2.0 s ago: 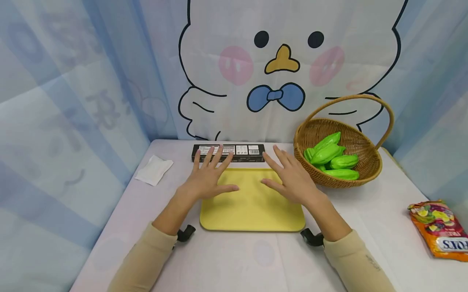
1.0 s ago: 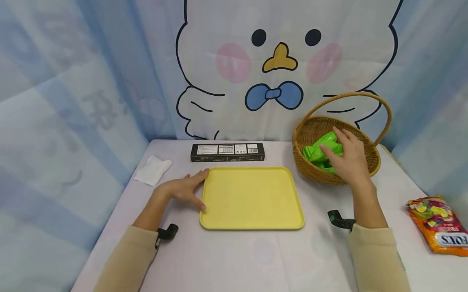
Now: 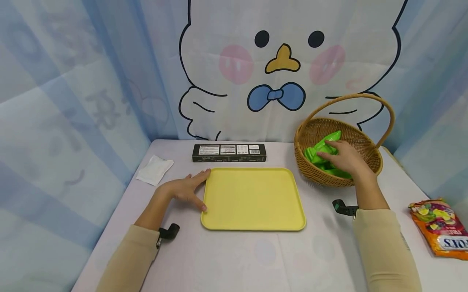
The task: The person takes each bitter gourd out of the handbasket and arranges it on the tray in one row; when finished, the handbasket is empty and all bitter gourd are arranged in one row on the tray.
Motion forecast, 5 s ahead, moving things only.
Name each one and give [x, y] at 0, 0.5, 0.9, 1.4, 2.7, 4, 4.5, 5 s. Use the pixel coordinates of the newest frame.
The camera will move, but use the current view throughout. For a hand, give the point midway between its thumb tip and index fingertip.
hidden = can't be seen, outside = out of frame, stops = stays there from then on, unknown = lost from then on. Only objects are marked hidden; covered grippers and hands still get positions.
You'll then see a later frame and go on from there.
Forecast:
green bitter gourd: [325, 152] [325, 151] [330, 147] [332, 144] [291, 141] [234, 185] [227, 192] [222, 194]
right hand: [321, 146] [320, 148] [324, 143] [326, 135] [291, 140] [231, 180] [223, 186] [220, 186]

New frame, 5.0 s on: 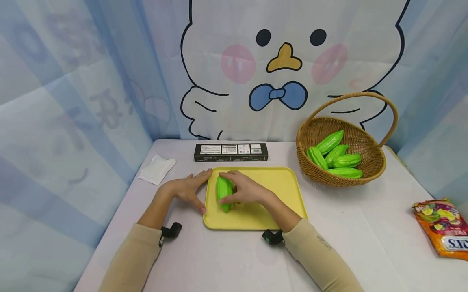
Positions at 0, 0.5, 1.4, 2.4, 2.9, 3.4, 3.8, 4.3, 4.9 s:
right hand: [221, 186] [218, 186] [219, 186] [252, 152] [282, 140] [307, 140] [323, 139] [337, 146] [337, 153]

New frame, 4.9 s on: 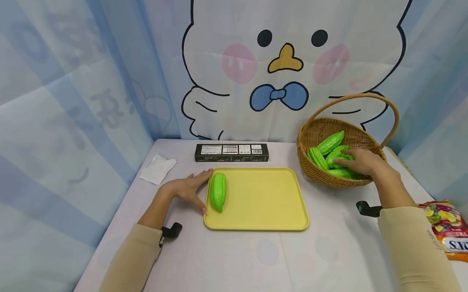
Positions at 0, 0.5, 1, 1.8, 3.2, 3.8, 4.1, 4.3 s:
green bitter gourd: [347, 160] [346, 160] [342, 155] [340, 144] [294, 148] [267, 156] [258, 157] [255, 162]
right hand: [338, 154] [338, 155] [335, 154] [333, 143] [291, 146] [264, 155] [256, 157] [252, 161]

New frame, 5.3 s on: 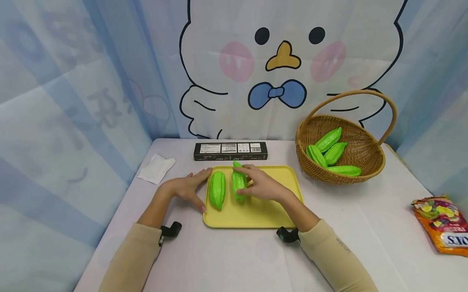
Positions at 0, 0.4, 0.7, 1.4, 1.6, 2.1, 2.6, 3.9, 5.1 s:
green bitter gourd: [239, 182] [237, 188] [235, 188] stops
right hand: [235, 179] [233, 184] [232, 184] [230, 185] [231, 185] [232, 184] [251, 161] [320, 131] [331, 148]

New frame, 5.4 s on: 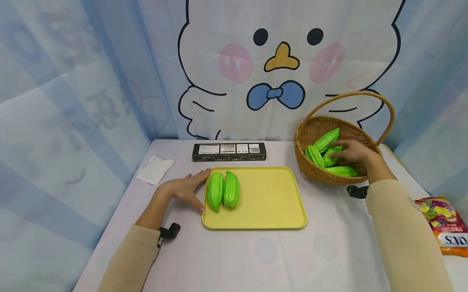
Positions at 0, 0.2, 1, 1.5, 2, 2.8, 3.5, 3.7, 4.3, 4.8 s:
green bitter gourd: [332, 155] [332, 155] [340, 151] [342, 138] [332, 135] [310, 142] [275, 157] [265, 163] [253, 180] [250, 186]
right hand: [329, 151] [329, 152] [332, 146] [335, 132] [327, 129] [308, 141] [275, 156] [264, 163] [249, 178] [246, 183]

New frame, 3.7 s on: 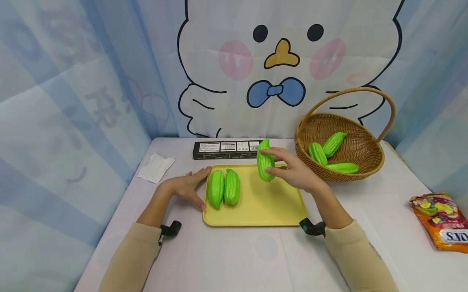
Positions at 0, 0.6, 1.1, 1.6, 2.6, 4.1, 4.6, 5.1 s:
green bitter gourd: [265, 161] [253, 177] [250, 183] [247, 185] stops
right hand: [264, 161] [249, 176] [246, 181] [244, 181] [245, 180] [293, 142] [315, 133] [326, 128]

